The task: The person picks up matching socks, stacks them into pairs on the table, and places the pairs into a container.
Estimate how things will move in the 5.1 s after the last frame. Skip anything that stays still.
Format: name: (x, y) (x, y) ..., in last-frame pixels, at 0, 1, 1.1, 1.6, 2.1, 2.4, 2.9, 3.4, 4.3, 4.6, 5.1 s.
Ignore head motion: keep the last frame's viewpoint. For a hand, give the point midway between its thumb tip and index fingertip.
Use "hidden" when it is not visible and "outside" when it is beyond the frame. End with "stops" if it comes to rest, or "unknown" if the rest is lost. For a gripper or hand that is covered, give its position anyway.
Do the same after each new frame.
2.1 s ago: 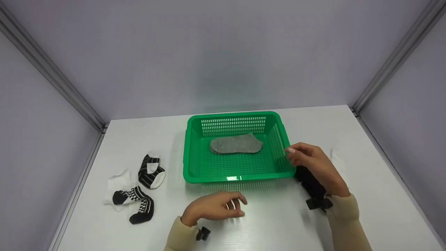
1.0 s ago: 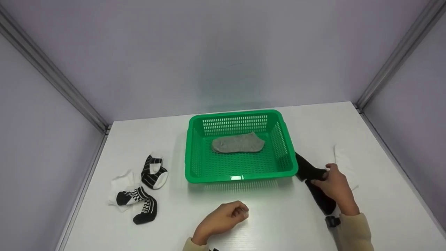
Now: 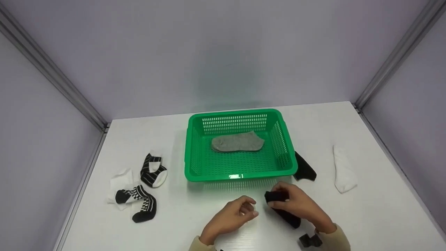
black ankle sock: (282, 209) (258, 202) (257, 200) (254, 203) (257, 202) (256, 202) (253, 201) (258, 199) (254, 203) stops
left hand: (257, 205) (247, 200) (244, 198) (232, 194) (234, 194) (234, 197) (229, 196) (240, 198) (241, 202) (238, 204) (235, 204)
right hand: (270, 196) (275, 189) (274, 190) (272, 198) (278, 194) (274, 194) (270, 199) (271, 199) (266, 202) stops

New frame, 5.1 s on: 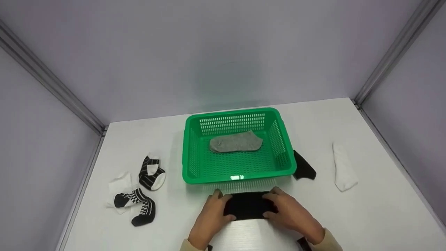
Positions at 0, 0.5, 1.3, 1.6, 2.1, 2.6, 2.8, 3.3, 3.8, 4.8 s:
black ankle sock: (303, 167) (303, 167) (303, 167) (303, 167) (303, 167) (299, 166) (299, 170) (297, 196) (274, 207) (250, 193)
left hand: (235, 205) (234, 206) (232, 206) (234, 203) (239, 196) (257, 199) (251, 203) (243, 207) (259, 212) (229, 194)
right hand: (263, 203) (262, 203) (272, 202) (285, 188) (298, 171) (299, 173) (303, 176) (302, 177) (273, 184) (276, 181)

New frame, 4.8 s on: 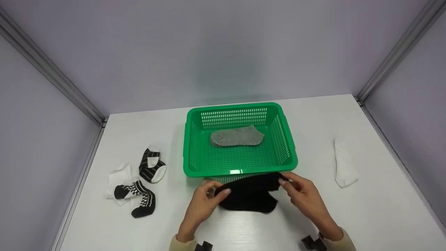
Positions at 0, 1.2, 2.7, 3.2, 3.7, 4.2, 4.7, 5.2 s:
black ankle sock: (251, 188) (245, 196) (244, 197) (247, 204) (249, 203) stops
left hand: (229, 188) (223, 190) (220, 188) (223, 197) (228, 195) (229, 194) (233, 191) (238, 202)
right hand: (277, 176) (266, 195) (267, 193) (273, 201) (267, 191) (269, 190) (270, 187) (264, 202)

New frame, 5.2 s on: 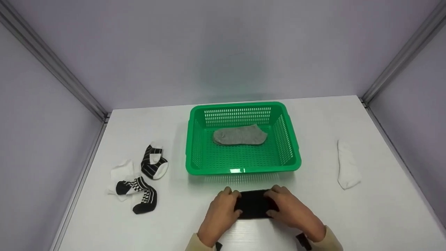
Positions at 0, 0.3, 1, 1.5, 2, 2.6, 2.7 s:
black ankle sock: (254, 205) (254, 205) (254, 208) (253, 198) (254, 182) (248, 153) (247, 149)
left hand: (240, 201) (232, 199) (234, 201) (230, 193) (226, 173) (219, 151) (218, 148)
right hand: (266, 201) (274, 192) (271, 197) (275, 191) (279, 175) (274, 144) (273, 141)

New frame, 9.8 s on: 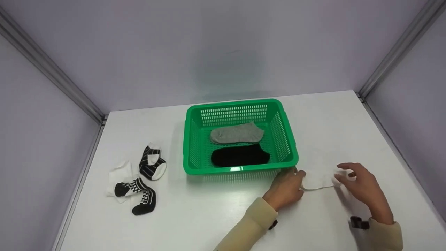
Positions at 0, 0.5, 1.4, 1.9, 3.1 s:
white ankle sock: (323, 179) (328, 180) (321, 192) (297, 191) (253, 206)
left hand: (301, 181) (312, 178) (306, 187) (298, 180) (231, 208)
right hand: (334, 171) (336, 176) (323, 179) (296, 189) (275, 195)

